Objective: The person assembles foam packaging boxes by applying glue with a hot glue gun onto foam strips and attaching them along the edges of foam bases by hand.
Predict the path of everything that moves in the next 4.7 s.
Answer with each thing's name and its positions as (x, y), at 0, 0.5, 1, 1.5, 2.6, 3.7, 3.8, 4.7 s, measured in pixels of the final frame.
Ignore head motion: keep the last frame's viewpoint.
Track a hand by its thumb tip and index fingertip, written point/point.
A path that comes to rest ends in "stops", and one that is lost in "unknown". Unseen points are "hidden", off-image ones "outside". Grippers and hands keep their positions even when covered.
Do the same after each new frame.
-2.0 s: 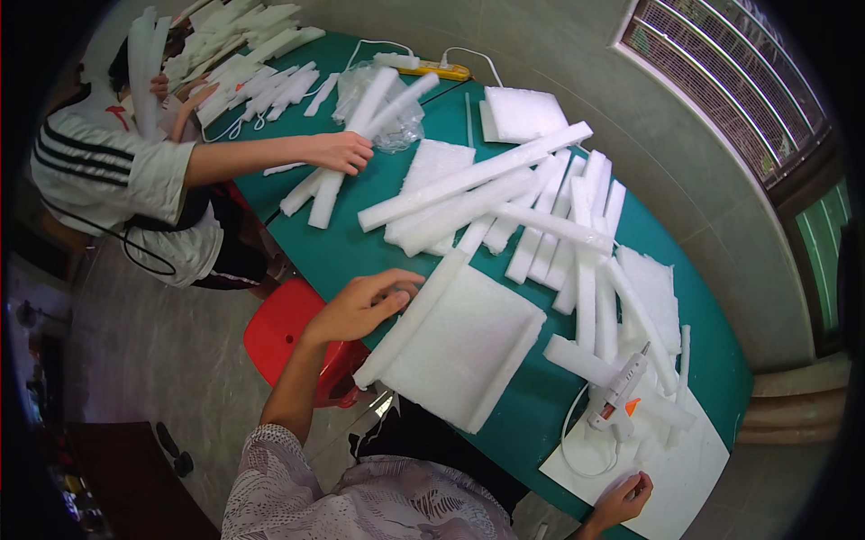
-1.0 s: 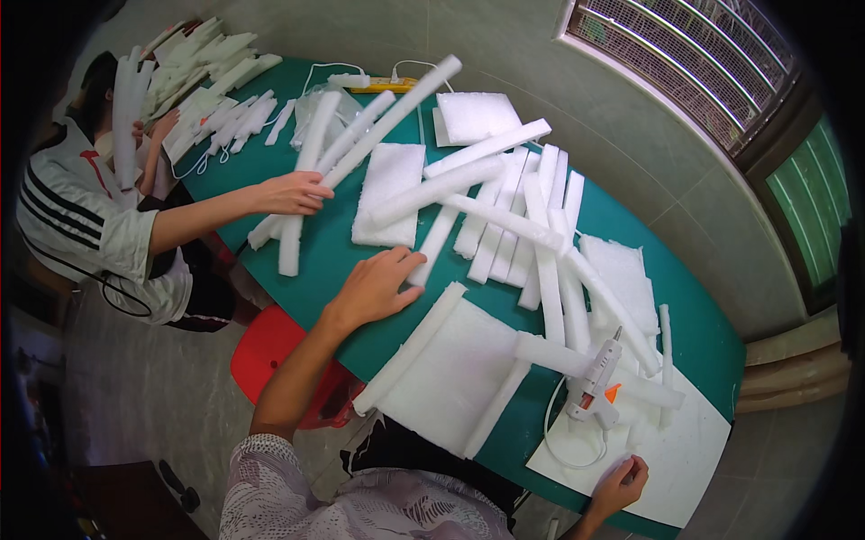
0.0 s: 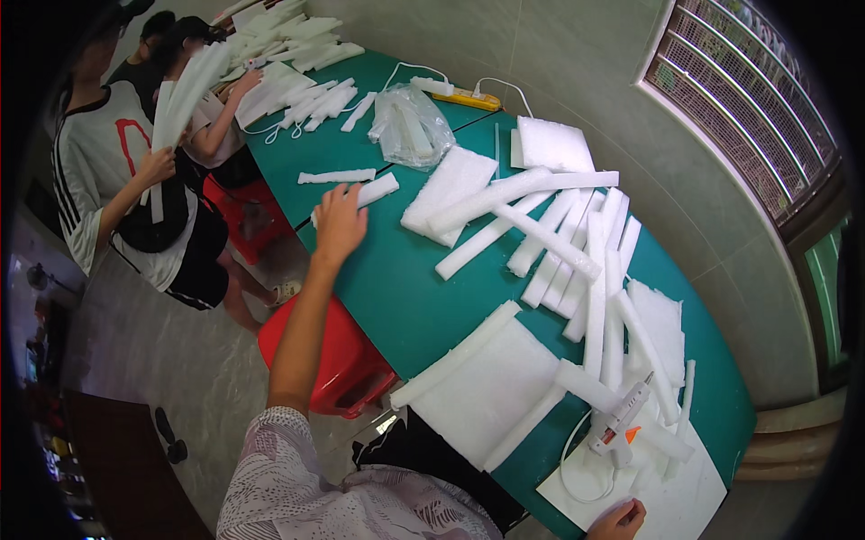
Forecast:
white hot glue gun with orange trigger: (622, 423) (622, 423) (622, 423) (621, 418) (655, 435) (650, 490) (643, 497) (584, 522)
wide short white foam strip: (359, 197) (417, 287) (445, 354) (432, 251) stops
left hand: (360, 206)/(358, 186) (395, 307)/(408, 252) (430, 381)/(444, 332) (433, 294)/(430, 294) (494, 367)/(496, 347) (406, 462)/(396, 348) (399, 466)/(384, 351) (429, 459)/(421, 390)
right hand: (634, 501)/(634, 502) (630, 506)/(634, 503) (628, 457)/(649, 434) (611, 455)/(643, 425) (622, 455)/(639, 437) (621, 519)/(614, 492) (618, 523)/(609, 496) (577, 534)/(571, 499)

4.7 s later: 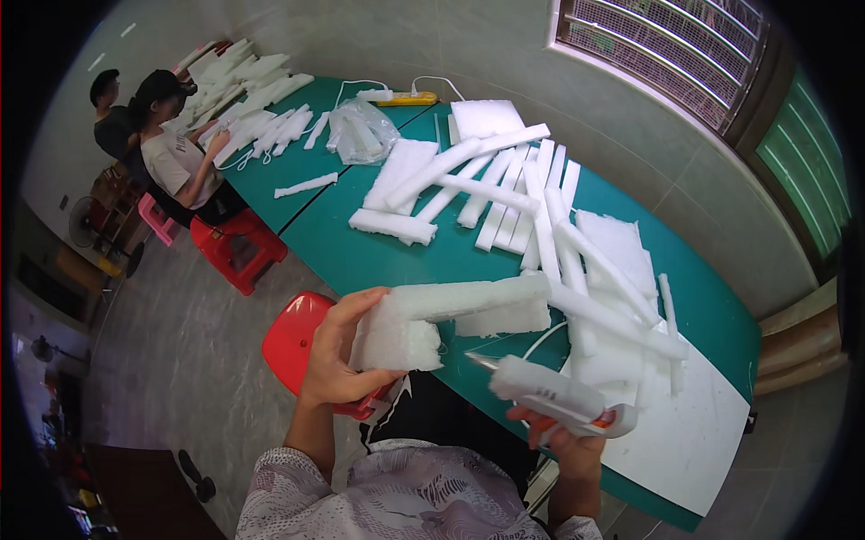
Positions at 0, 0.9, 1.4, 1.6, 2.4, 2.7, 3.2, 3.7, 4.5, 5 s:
white foam base with raised edges: (439, 319) (395, 314) (336, 323) (336, 323) (390, 340) (394, 344) (411, 362) (414, 370) (432, 378) (448, 390)
white hot glue gun with orange trigger: (554, 398) (563, 328) (505, 341) (494, 309) stops
wide short white foam strip: (392, 227) (392, 227) (392, 227) (392, 227) (382, 281) (403, 298) (426, 309) (428, 314) (455, 313) (461, 329)
left hand: (403, 375)/(375, 295) (338, 337)/(314, 277) (280, 333)/(276, 294) (280, 331)/(278, 292) (332, 348)/(315, 269) (347, 360)/(327, 270) (363, 359)/(352, 271) (370, 363)/(358, 267) (387, 346)/(383, 259) (404, 315)/(421, 290)
right hand: (562, 428)/(546, 393) (562, 362)/(570, 339) (521, 370)/(524, 332) (509, 312)/(501, 285) (443, 303)/(414, 268) (457, 323)/(426, 289) (482, 337)/(458, 305) (485, 342)/(461, 314) (518, 360)/(492, 322) (525, 357)/(501, 329)

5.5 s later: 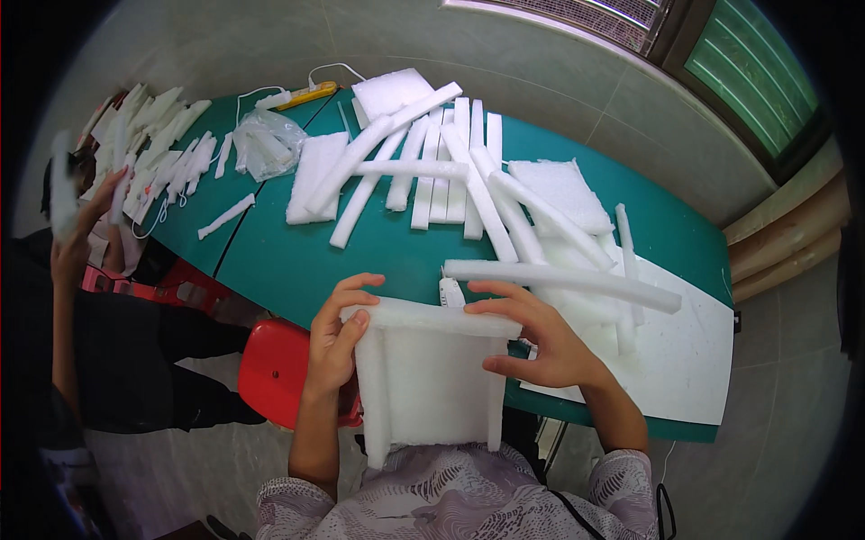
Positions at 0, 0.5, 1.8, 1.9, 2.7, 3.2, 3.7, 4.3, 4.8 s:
white foam base with raised edges: (432, 383) (439, 396) (431, 373) (434, 374) (434, 376) (399, 327) (354, 291) stops
wide short white foam strip: (430, 317) (432, 322) (420, 302) (420, 305) (431, 306) (344, 259) (292, 288) stops
thin ragged white foam strip: (226, 216) (226, 216) (226, 216) (226, 216) (226, 216) (226, 216) (226, 216) (231, 212) (390, 301)
left hand: (363, 314)/(375, 302) (380, 354)/(379, 311) (378, 331)/(369, 289) (382, 333)/(372, 293) (385, 318)/(381, 293) (317, 299)/(304, 276) (285, 327)/(268, 322) (238, 214)/(235, 202) (405, 303)/(386, 276)
right hand: (495, 355)/(471, 311) (496, 354)/(480, 312) (493, 311)/(469, 288) (495, 309)/(471, 293) (484, 335)/(476, 300) (520, 328)/(532, 259) (552, 319)/(554, 282) (579, 315)/(569, 335) (431, 354)/(430, 311)

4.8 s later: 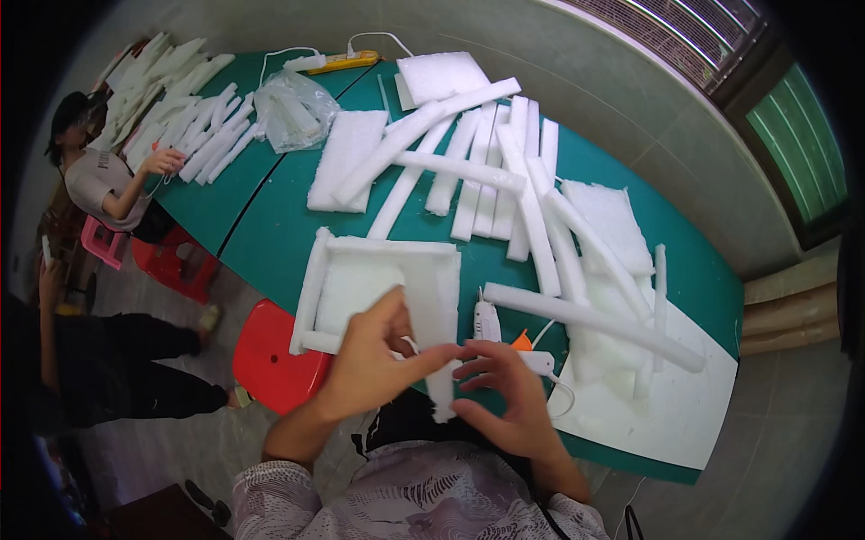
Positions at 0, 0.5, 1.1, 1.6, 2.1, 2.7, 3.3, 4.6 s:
white foam base with raised edges: (372, 294) (372, 294) (386, 305) (383, 306) (356, 318) (330, 325) (335, 304) (346, 302)
white hot glue gun with orange trigger: (489, 331) (489, 331) (489, 331) (489, 331) (489, 331) (493, 345) (543, 357) (636, 308)
wide short white foam strip: (309, 289) (309, 289) (312, 289) (308, 291) (277, 312) (263, 323) (259, 310) (261, 308)
thin ragged white foam strip: (431, 335) (524, 315) (558, 335) (558, 334) (548, 320) (515, 274) stops
left hand: (452, 343)/(431, 306) (299, 284)/(292, 280) (303, 305)/(307, 293) (311, 337)/(305, 292) (290, 368)/(276, 310) (271, 375)/(266, 322) (284, 364)/(268, 310) (289, 366)/(271, 313)
right hand: (467, 394)/(473, 349) (524, 365)/(527, 326) (555, 366)/(560, 333) (556, 366)/(562, 334) (542, 356)/(554, 319) (534, 379)/(525, 342) (540, 390)/(538, 373) (634, 339)/(641, 311)

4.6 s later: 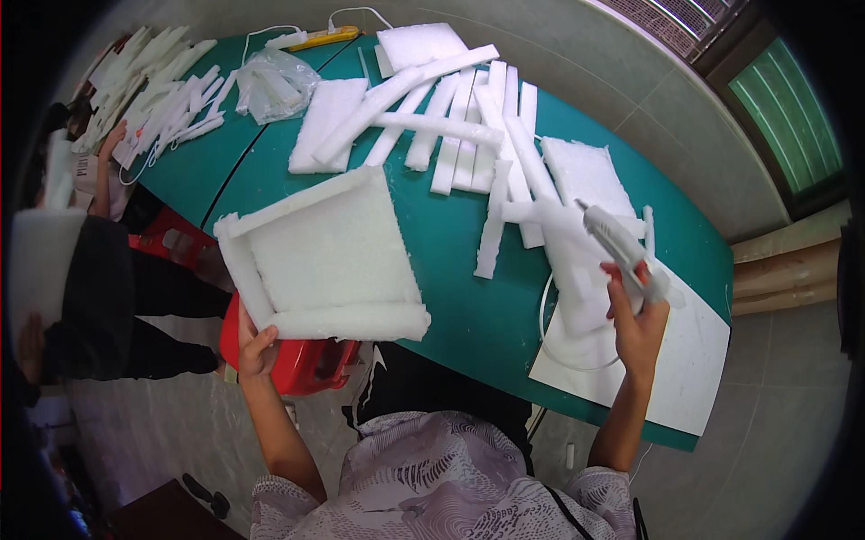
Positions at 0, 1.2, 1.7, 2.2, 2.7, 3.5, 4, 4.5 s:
white foam base with raised edges: (327, 259) (342, 268) (368, 302) (373, 304) (313, 252) (321, 261) (333, 268) (338, 272)
white hot glue gun with orange trigger: (622, 251) (517, 320) (549, 274) (544, 270) (516, 333) (499, 349) stops
wide short white foam strip: (243, 273) (252, 269) (287, 270) (292, 271) (246, 275) (246, 277) (250, 272) (252, 272)
thin ragged white foam strip: (493, 220) (493, 220) (493, 220) (493, 220) (493, 220) (474, 210) (417, 239) (424, 240)
left hand: (272, 329)/(254, 280) (284, 330)/(263, 275) (291, 335)/(282, 273) (294, 334)/(287, 272) (259, 322)/(246, 281) (264, 329)/(249, 280) (271, 331)/(254, 277) (274, 333)/(257, 276)
right hand: (622, 282)/(628, 255) (531, 352)/(528, 341) (542, 314)/(532, 278) (537, 307)/(535, 287) (551, 352)/(542, 324) (494, 233)/(471, 213) (456, 289)/(433, 250) (448, 294)/(429, 260)

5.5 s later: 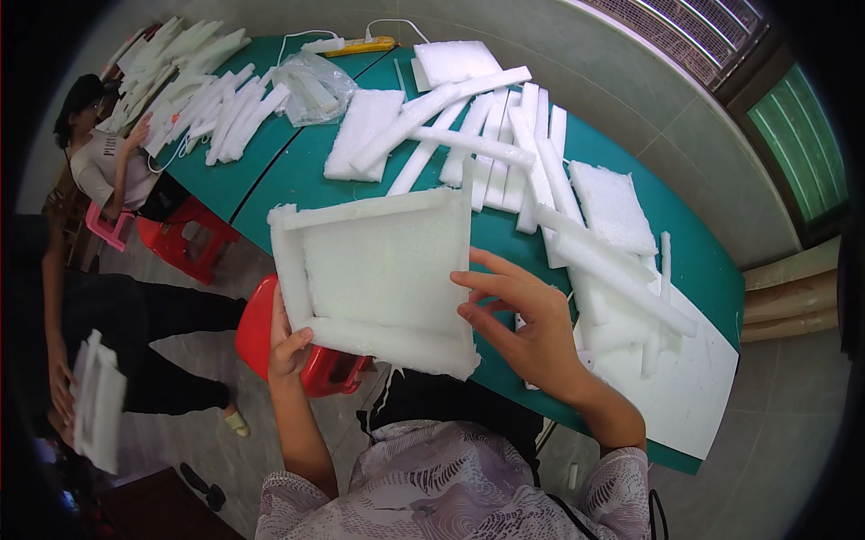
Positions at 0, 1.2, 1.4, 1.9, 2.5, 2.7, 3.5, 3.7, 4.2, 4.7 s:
white foam base with raised edges: hidden (404, 301) (410, 298) (414, 282) (421, 282) (421, 282) (421, 283) (429, 282) (413, 275) (455, 281)
wide short white foam strip: hidden (313, 270) (316, 268) (319, 257) (325, 254) (328, 253) (323, 260) (331, 260) (316, 260) (352, 259)
thin ragged white foam strip: (461, 267) (508, 298) (515, 298) (519, 283) (529, 285) (529, 284) (519, 280) (528, 280) (507, 271) (556, 274)
right hand: (466, 310)/(459, 270) (499, 291)/(535, 207) (509, 304)/(539, 211) (538, 341)/(552, 241) (529, 368)/(545, 248) (529, 370)/(543, 246) (628, 305)/(615, 296) (653, 315)/(653, 298) (720, 340)/(715, 320) (672, 343)/(651, 323)

